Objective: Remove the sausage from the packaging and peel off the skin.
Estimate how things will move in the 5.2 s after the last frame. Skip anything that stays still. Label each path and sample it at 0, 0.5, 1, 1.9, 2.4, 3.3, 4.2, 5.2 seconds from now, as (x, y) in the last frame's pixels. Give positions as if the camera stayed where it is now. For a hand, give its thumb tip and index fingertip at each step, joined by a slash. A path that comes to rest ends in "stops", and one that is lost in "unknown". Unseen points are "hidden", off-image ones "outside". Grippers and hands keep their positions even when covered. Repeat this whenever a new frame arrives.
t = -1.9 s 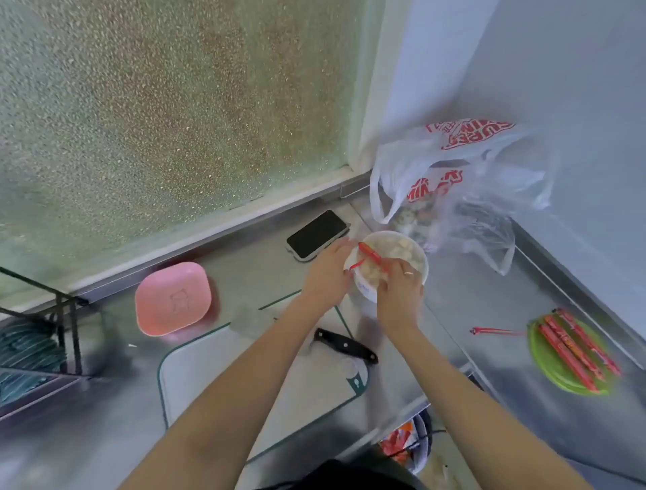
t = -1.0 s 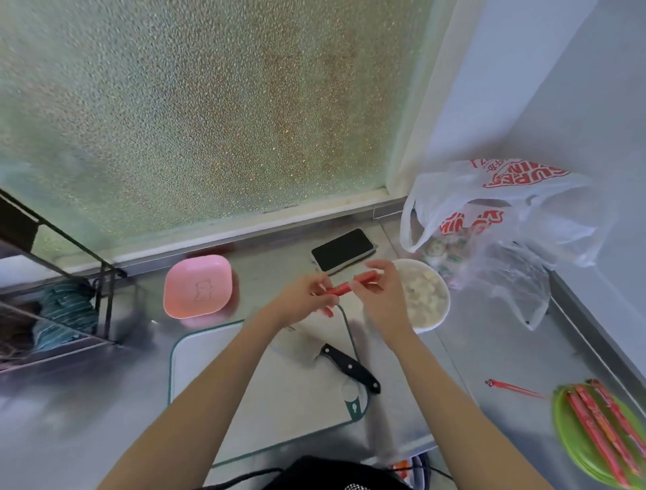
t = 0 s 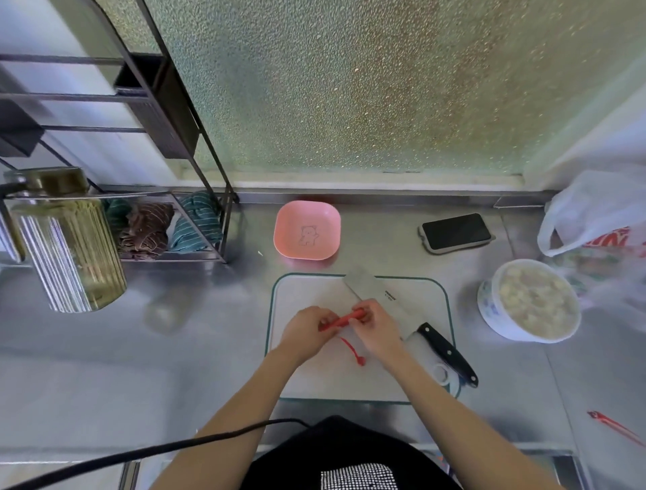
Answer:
pink sausage: (343, 320) (341, 328) (328, 306) (338, 311) (343, 294) (339, 288) stops
red sausage wrapper: (343, 320) (341, 332) (329, 308) (338, 313) (343, 296) (339, 291) stops
left hand: (338, 325)/(339, 321) (341, 317)/(340, 312) (322, 297)/(320, 298) (337, 295)/(338, 296) (342, 278)/(347, 276) (343, 275)/(338, 275) (348, 276)/(341, 276) (348, 276)/(343, 270)
right hand: (354, 321)/(355, 311) (343, 305)/(346, 297) (342, 321)/(353, 333) (337, 273)/(334, 268) (349, 261)/(344, 257) (350, 252)/(345, 252) (353, 257)/(356, 258) (351, 254)/(356, 255)

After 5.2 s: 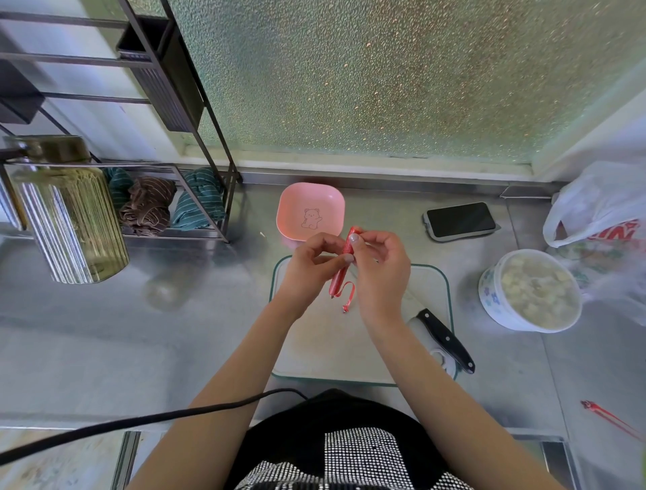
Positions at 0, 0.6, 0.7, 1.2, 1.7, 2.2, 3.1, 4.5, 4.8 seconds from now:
pink sausage: (343, 265) (341, 266) (342, 265) (343, 264) (344, 263) (343, 264) (346, 262) (355, 283) (351, 282)
red sausage wrapper: (341, 271) (339, 272) (340, 272) (341, 270) (341, 270) (339, 271) (341, 275) (353, 289) (348, 290)
left hand: (351, 257)/(347, 252) (349, 258)/(345, 253) (351, 259)/(346, 253) (353, 258)/(348, 251) (352, 258)/(352, 251) (352, 259)/(354, 251) (358, 256)/(360, 242) (366, 262)/(360, 250) (362, 265)/(357, 251)
right hand: (355, 235)/(361, 236) (352, 237)/(356, 240) (354, 236)/(359, 240) (358, 237)/(365, 235) (359, 237)/(367, 237) (360, 236)/(366, 240) (370, 224)/(370, 234) (369, 250)/(373, 256) (365, 257)/(370, 257)

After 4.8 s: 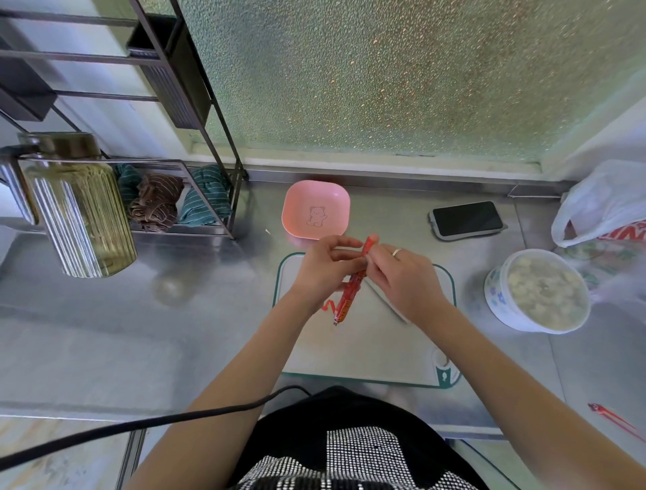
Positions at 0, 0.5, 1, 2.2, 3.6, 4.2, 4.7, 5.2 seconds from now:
pink sausage: (355, 280) (358, 274) (355, 282) (342, 243) (339, 270) (342, 284) (341, 289) (343, 293)
red sausage wrapper: (352, 287) (356, 284) (350, 290) (350, 268) (336, 298) (333, 315) (322, 338) (301, 319)
left hand: (366, 263)/(362, 248) (375, 256)/(375, 247) (366, 265)/(376, 261) (340, 251)/(338, 271) (342, 285)/(347, 296) (338, 305)/(352, 311) (328, 326)/(341, 333) (297, 300)/(301, 307)
right hand: (369, 254)/(374, 254) (376, 239)/(376, 254) (371, 256)/(372, 254) (362, 283)/(365, 286) (339, 316)/(336, 323) (325, 335)/(333, 347) (334, 288)/(344, 301) (352, 298)/(360, 301)

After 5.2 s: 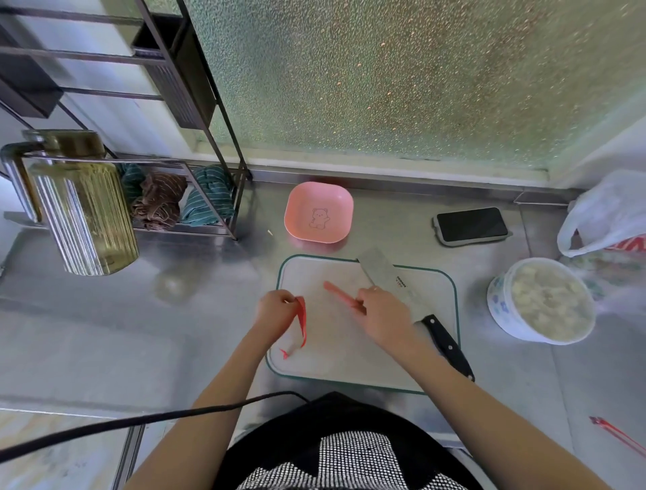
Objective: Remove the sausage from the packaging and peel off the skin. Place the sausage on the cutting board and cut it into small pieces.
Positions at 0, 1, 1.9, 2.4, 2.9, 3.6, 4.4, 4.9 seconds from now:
pink sausage: (344, 296) (330, 315) (330, 315) (330, 315) (330, 315) (349, 327) (352, 315) hidden
red sausage wrapper: (301, 321) (434, 358) (520, 474) hidden hidden hidden hidden hidden
black-handled kitchen knife: (416, 309) (416, 309) (416, 309) (416, 309) (416, 309) (425, 314) (428, 327) (421, 315)
left hand: (297, 303)/(301, 310) (448, 357)/(456, 339) (476, 445)/(485, 441) (468, 410)/(475, 410) (367, 322)/(388, 318) (339, 315)/(339, 308) (343, 316)/(363, 298) (366, 321)/(376, 310)
right hand: (352, 302)/(361, 305) (468, 332)/(472, 320) (522, 480)/(523, 472) (497, 467)/(493, 455) (473, 366)/(472, 382) (405, 320)/(419, 293) (412, 317)/(417, 306) (401, 324)/(405, 304)

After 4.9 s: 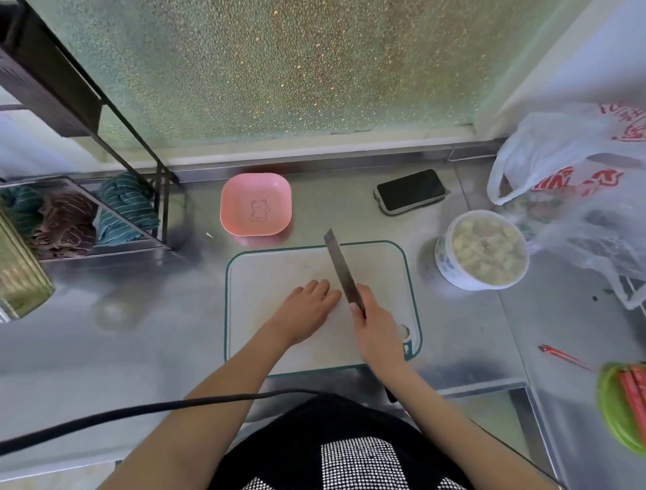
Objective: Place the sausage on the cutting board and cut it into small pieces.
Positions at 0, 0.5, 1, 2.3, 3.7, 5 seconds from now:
black-handled kitchen knife: (353, 294) (343, 301) (331, 304) (345, 298) (339, 300) (350, 299)
left hand: (323, 305)/(331, 293) (317, 318)/(332, 297) (321, 316)/(334, 296) (322, 312)/(333, 293) (318, 312)/(330, 294) (318, 308)/(329, 291)
right hand: (355, 301)/(356, 282) (349, 310)/(347, 288) (340, 345)/(344, 294) (354, 312)/(362, 295) (348, 310)/(352, 289) (360, 308)/(360, 295)

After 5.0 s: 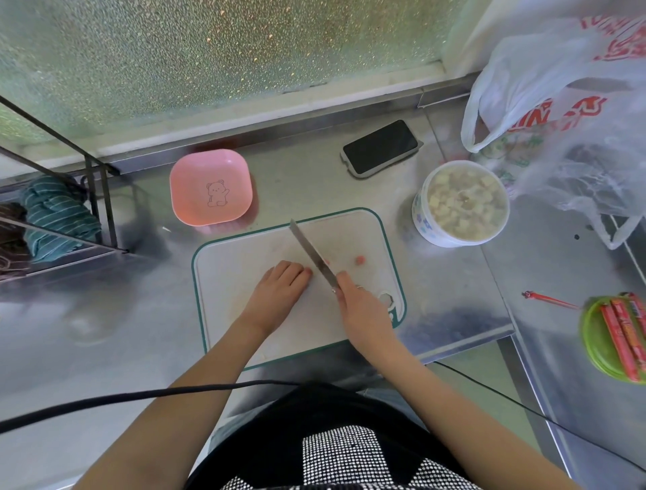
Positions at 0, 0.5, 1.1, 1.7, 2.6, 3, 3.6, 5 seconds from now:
black-handled kitchen knife: (329, 275) (313, 280) (315, 279) (315, 280) (306, 281) (308, 283) (303, 288) (306, 290)
left hand: (297, 289)/(305, 271) (293, 295)/(305, 271) (293, 293)/(301, 277) (287, 290)/(295, 274) (285, 298)/(292, 281) (287, 292)/(290, 281) (286, 301)/(290, 284) (283, 298)/(290, 285)
right hand: (338, 285)/(338, 270) (322, 291)/(323, 274) (326, 293)/(325, 270) (322, 293)/(324, 280) (322, 301)/(318, 273) (319, 298)/(320, 274) (312, 303)/(315, 284) (314, 304)/(316, 287)

